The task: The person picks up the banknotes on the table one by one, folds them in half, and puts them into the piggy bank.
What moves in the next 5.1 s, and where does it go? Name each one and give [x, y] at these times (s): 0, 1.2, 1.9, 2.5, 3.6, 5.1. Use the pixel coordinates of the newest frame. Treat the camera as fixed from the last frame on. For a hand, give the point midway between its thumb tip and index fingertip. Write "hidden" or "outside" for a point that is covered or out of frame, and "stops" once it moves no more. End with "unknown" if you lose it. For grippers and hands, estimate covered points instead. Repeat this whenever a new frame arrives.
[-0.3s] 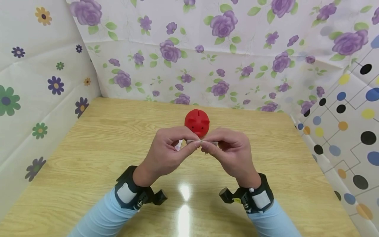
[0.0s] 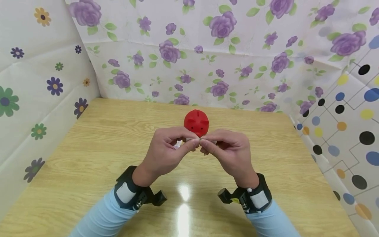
folded pale banknote: [200, 140] [208, 108] [202, 110] [203, 111] hidden hidden
pink 100 banknote: [178, 144] [178, 144] [178, 144] [178, 144] [178, 144] [169, 144]
left hand: [196, 143] [195, 118] [197, 119] [197, 120] [197, 119] [163, 140]
right hand: [199, 143] [209, 108] [202, 107] [203, 109] [193, 110] [193, 128]

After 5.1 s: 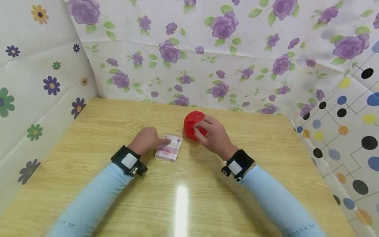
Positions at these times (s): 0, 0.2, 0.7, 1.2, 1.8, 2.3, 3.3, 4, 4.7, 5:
pink 100 banknote: [169, 147] [169, 147] [169, 147] [169, 150] [183, 148] [193, 137] [200, 128] [202, 126] stops
left hand: [162, 141] [164, 145] [163, 144] [170, 146] [179, 150] [178, 132] [171, 127] [174, 126] [174, 122] [173, 116]
right hand: [193, 130] [187, 138] [182, 147] [178, 145] [182, 146] [201, 130] [220, 126] [221, 129] [223, 123] [222, 119]

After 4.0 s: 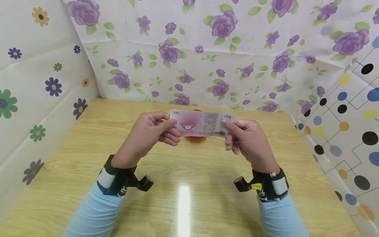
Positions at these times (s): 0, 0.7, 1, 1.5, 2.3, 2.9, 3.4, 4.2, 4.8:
pink 100 banknote: [202, 124] [202, 123] [201, 121] [200, 120] [192, 147] [201, 130] [200, 130] [203, 138] [201, 145]
left hand: [175, 125] [175, 121] [173, 115] [174, 118] [184, 129] [186, 128] [187, 130] stops
right hand: [221, 127] [224, 121] [223, 117] [219, 124] [196, 146] [206, 130] [204, 131] [211, 131] [210, 133]

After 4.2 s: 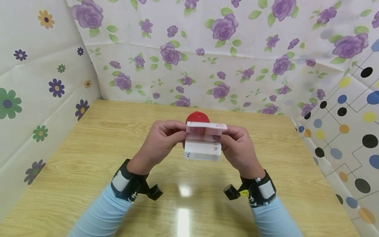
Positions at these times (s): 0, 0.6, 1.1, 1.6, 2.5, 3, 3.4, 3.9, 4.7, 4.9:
pink 100 banknote: [204, 140] [201, 146] [200, 142] [201, 146] [201, 147] [201, 144] [202, 141] [197, 135] [202, 142] [202, 147]
left hand: [188, 131] [190, 133] [190, 132] [195, 137] [195, 139] [191, 135] [190, 133] unknown
right hand: [212, 133] [211, 134] [207, 133] [203, 137] [203, 139] [207, 136] [210, 131] [202, 134] [206, 132] [204, 137]

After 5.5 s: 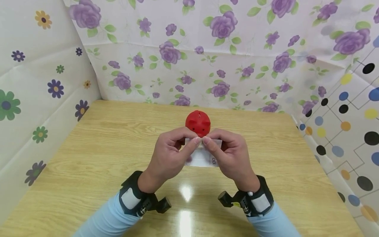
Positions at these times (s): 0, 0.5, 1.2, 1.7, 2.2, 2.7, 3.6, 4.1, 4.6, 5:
pink 100 banknote: [203, 153] [200, 150] [200, 145] [198, 143] [202, 137] [204, 132] [205, 139] [204, 141] [206, 142] [202, 147]
left hand: [197, 141] [193, 138] [190, 135] [187, 131] [188, 130] [187, 132] [186, 134] [187, 135] [193, 136] [199, 142]
right hand: [200, 141] [203, 138] [208, 133] [209, 133] [207, 136] [212, 132] [218, 135] [214, 138] [210, 136] [202, 142]

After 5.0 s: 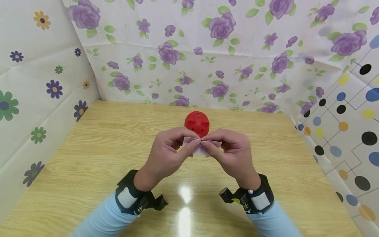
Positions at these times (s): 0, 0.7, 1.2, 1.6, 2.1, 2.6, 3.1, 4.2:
pink 100 banknote: [201, 147] [200, 146] [200, 142] [200, 140] [202, 129] [203, 138] [200, 145] [201, 139]
left hand: [198, 142] [195, 140] [192, 137] [191, 137] [200, 139] [191, 134] [196, 145] [189, 136]
right hand: [201, 142] [202, 141] [206, 137] [209, 131] [200, 133] [202, 136] [197, 144] [211, 136]

